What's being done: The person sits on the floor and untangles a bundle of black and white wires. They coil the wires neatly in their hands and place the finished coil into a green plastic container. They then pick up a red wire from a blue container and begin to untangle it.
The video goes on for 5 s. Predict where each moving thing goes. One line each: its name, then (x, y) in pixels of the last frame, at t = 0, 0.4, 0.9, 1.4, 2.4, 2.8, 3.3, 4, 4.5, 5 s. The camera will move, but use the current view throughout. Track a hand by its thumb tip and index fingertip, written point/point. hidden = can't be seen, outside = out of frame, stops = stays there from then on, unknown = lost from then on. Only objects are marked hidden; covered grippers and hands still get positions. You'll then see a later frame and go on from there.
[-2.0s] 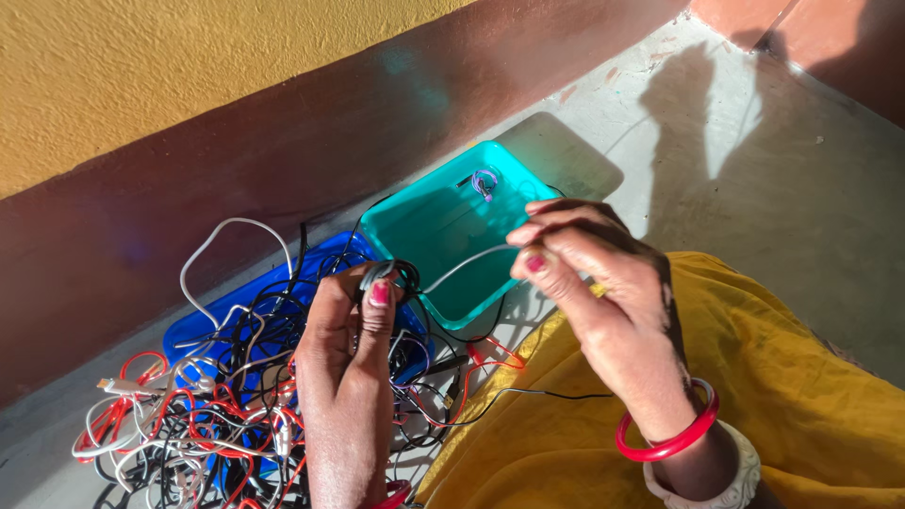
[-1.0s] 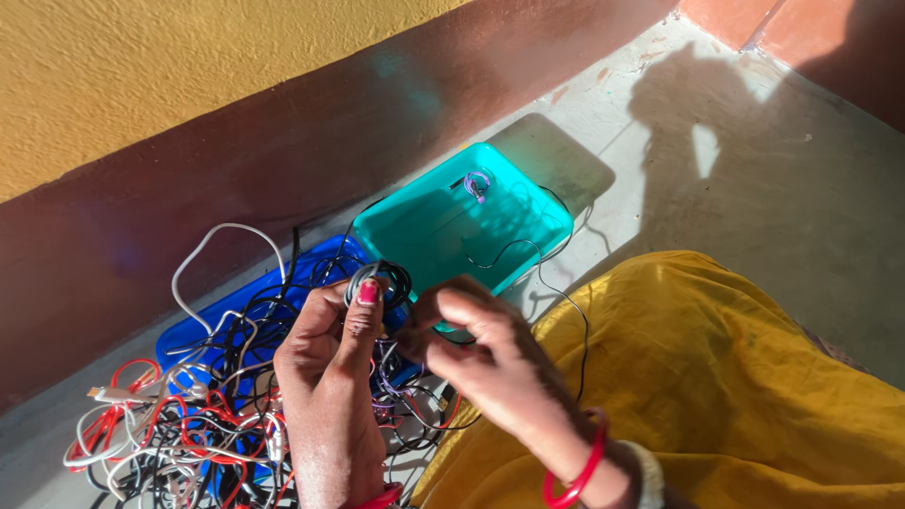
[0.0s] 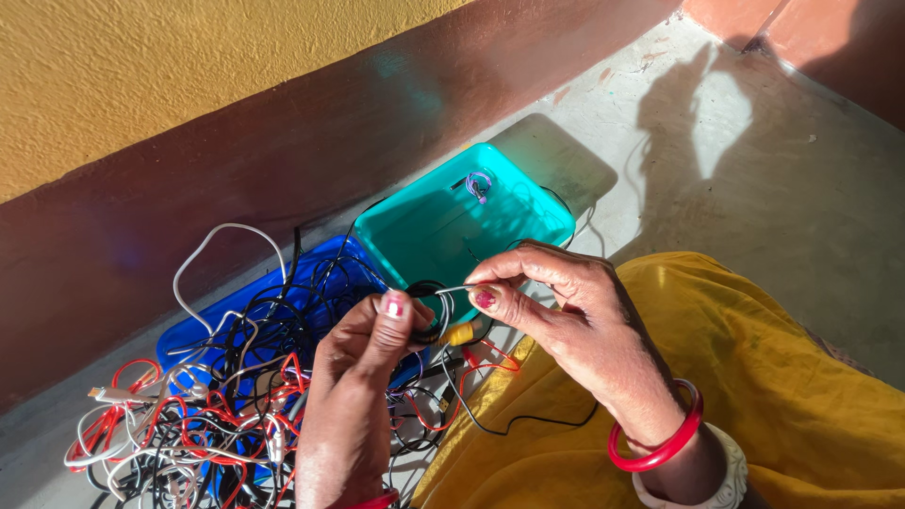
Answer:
black cable with yellow plug: (427, 310) (429, 314) (470, 324) (469, 315) (422, 260) (376, 264) (412, 292) (465, 317) (470, 285) (480, 339)
left hand: (400, 300)/(429, 319) (388, 296)/(427, 332) (427, 308)/(461, 333) (424, 302)/(464, 332) (440, 292)/(446, 259) (361, 296)/(383, 261) (367, 305)/(399, 274) (416, 350)/(468, 357) (493, 320)/(509, 290) (447, 301)/(494, 354)
right hand: (481, 297)/(477, 287) (488, 304)/(480, 293) (495, 307)/(489, 280) (515, 271)/(487, 281) (444, 403)/(426, 362) (452, 351)/(465, 312) (502, 303)/(506, 291) (519, 294)/(516, 283) (467, 395)/(451, 366) (530, 350)/(517, 330)

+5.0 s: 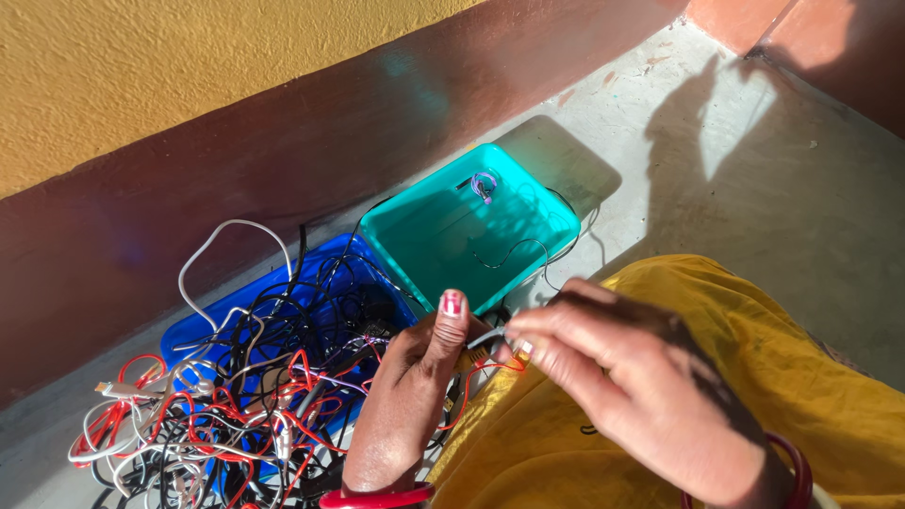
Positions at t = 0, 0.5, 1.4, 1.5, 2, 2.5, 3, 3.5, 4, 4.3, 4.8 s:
black cable with yellow plug: (484, 336) (481, 347) (511, 323) (513, 327) (514, 324) (515, 328) (455, 279) (455, 275) (540, 340) (528, 330) (513, 313)
left hand: (451, 298)/(497, 352) (494, 366)/(503, 358) (462, 289)/(495, 293) (469, 305)/(490, 300) (472, 302)/(493, 318) (477, 311)/(485, 300) (417, 287)/(416, 285) (437, 286)/(414, 266) (510, 313)/(520, 302) (497, 308)/(507, 301) (484, 308)/(481, 299)
right hand: (533, 347)/(520, 327) (563, 303)/(547, 287) (542, 318)/(525, 315) (542, 315)/(529, 317) (565, 296)/(539, 299) (617, 247)/(593, 267) (559, 291)/(556, 280) (504, 389)/(488, 360) (541, 306)/(526, 298) (547, 297)/(530, 295) (546, 291)/(509, 285)

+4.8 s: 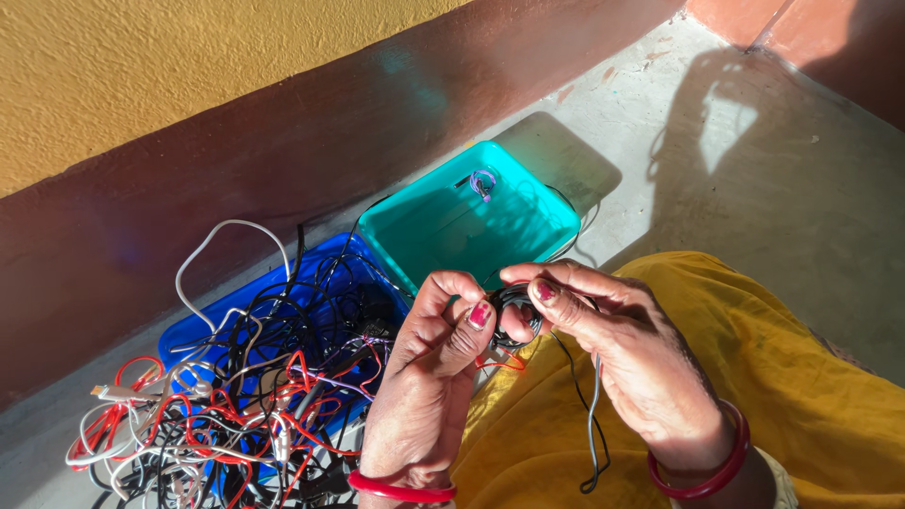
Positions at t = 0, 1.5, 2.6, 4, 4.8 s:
black cable with yellow plug: (515, 314) (534, 322) (523, 316) (514, 323) (432, 287)
left hand: (485, 309)/(482, 300) (506, 324)/(521, 295) (503, 324)/(520, 313) (479, 293)/(503, 326) (387, 284)/(408, 290)
right hand: (548, 292)/(510, 285) (557, 332)/(544, 275) (546, 342)/(532, 287) (535, 342)/(529, 295) (532, 363)/(522, 343)

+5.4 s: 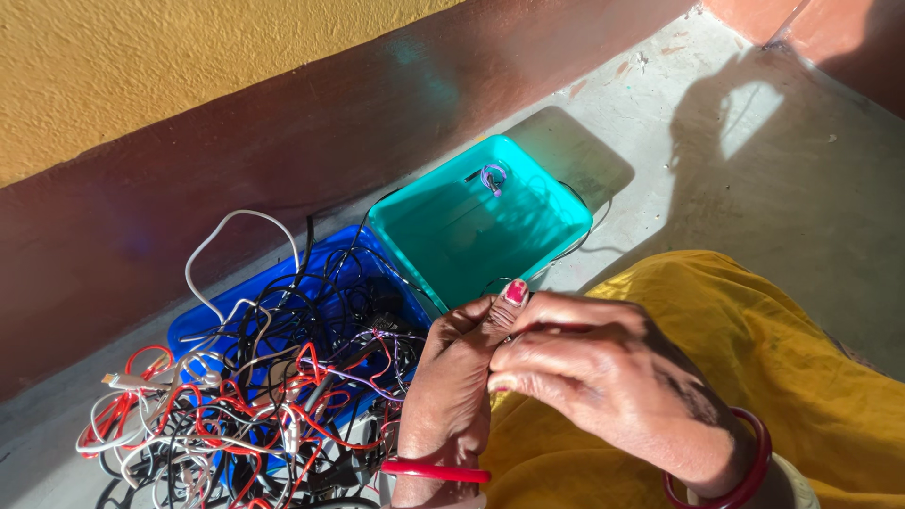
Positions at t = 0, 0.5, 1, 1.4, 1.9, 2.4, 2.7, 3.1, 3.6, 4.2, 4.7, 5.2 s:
black cable with yellow plug: (512, 336) (541, 329) (544, 340) (541, 345) (527, 312) (522, 325) (523, 329) (530, 335) (525, 322) (523, 317) (526, 311) (513, 316)
left hand: (512, 296)/(526, 303) (511, 300)/(538, 297) (520, 297)/(551, 317) (527, 324)/(544, 334) (490, 287)/(515, 309) (494, 291)/(515, 318) (506, 299)/(525, 327) (525, 312)/(537, 326) (503, 282)/(533, 313) (508, 322)/(521, 310) (502, 318)/(506, 285) (484, 308)/(497, 291)
right hand: (504, 383)/(498, 364) (528, 323)/(533, 299) (540, 308)/(530, 304) (557, 304)/(536, 301) (562, 279)/(530, 292) (571, 312)/(554, 302) (563, 315)/(546, 305) (566, 314)/(548, 315) (554, 322)/(538, 304) (558, 319)/(544, 299) (564, 315)/(547, 299) (554, 330)/(541, 301)

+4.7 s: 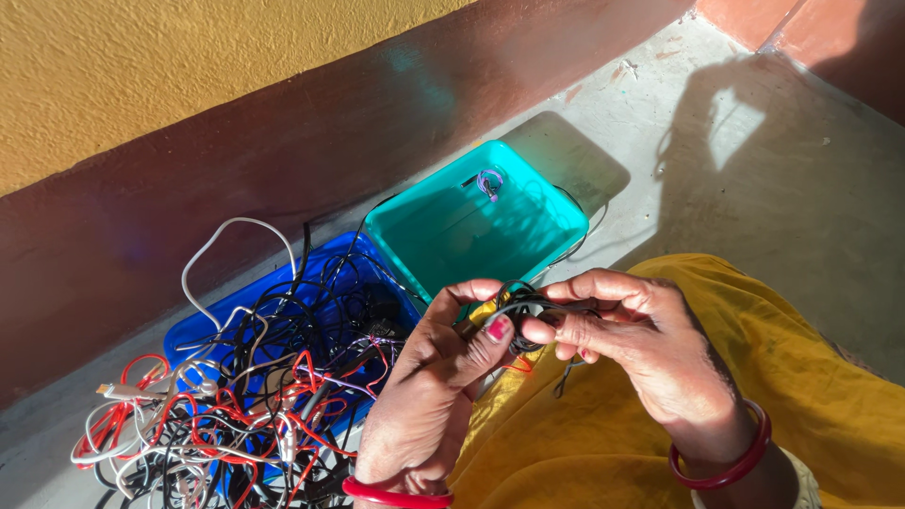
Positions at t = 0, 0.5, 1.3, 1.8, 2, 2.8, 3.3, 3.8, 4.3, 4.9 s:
black cable with yellow plug: (522, 318) (509, 323) (481, 320) (504, 327) (502, 328) (509, 323) (508, 326) (516, 331) (517, 333) (503, 304)
left hand: (498, 326)/(502, 293) (480, 316)/(493, 299) (451, 309)/(450, 291) (482, 325)/(476, 297) (477, 323)/(473, 297) (453, 294)/(492, 296) (493, 313)/(505, 306) (507, 331)/(512, 306) (502, 331)/(516, 332) (483, 308)/(501, 313)
right hand: (560, 322)/(543, 306) (550, 337)/(537, 308) (604, 472)/(548, 277) (522, 331)/(509, 298) (525, 328)/(516, 306) (543, 320)/(529, 300) (531, 323)/(516, 306) (532, 316)/(518, 309) (531, 313)/(511, 302) (536, 309)/(518, 272)

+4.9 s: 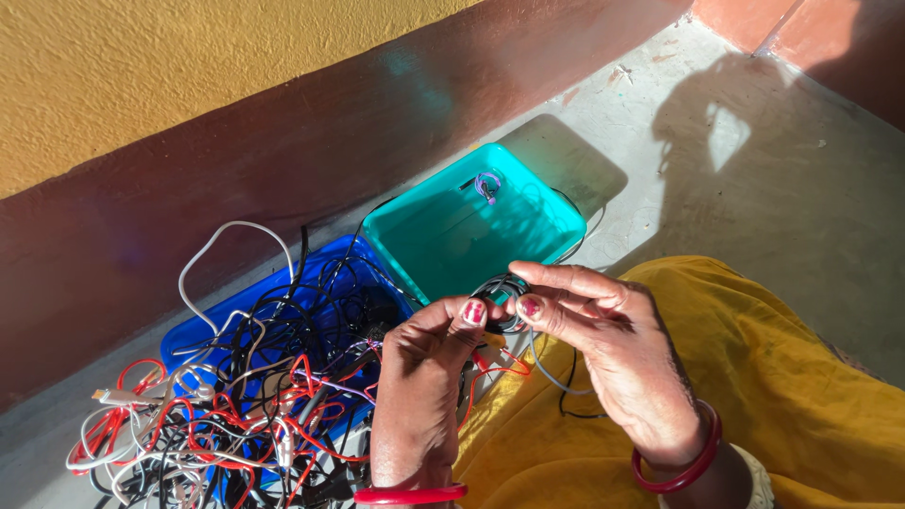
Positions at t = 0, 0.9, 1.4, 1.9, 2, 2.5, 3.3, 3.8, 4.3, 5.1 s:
black cable with yellow plug: (502, 304) (487, 303) (496, 299) (501, 328) (500, 323) (486, 307) (440, 286) (503, 305) (531, 315) (528, 336)
left hand: (481, 308)/(499, 312) (452, 296)/(476, 305) (461, 294)/(484, 295) (472, 303)/(493, 315) (465, 302)/(486, 312) (444, 293)/(466, 302) (400, 289)/(419, 292) (487, 293)/(494, 306) (506, 306)/(511, 323) (519, 335)/(534, 314)
right hand: (535, 309)/(517, 272) (512, 305)/(498, 270) (520, 301)/(508, 268) (519, 321)/(500, 292) (522, 314)/(506, 288) (537, 281)/(543, 256) (496, 359)/(483, 341) (515, 406)/(495, 385) (513, 356)/(516, 337) (541, 327)/(538, 318)

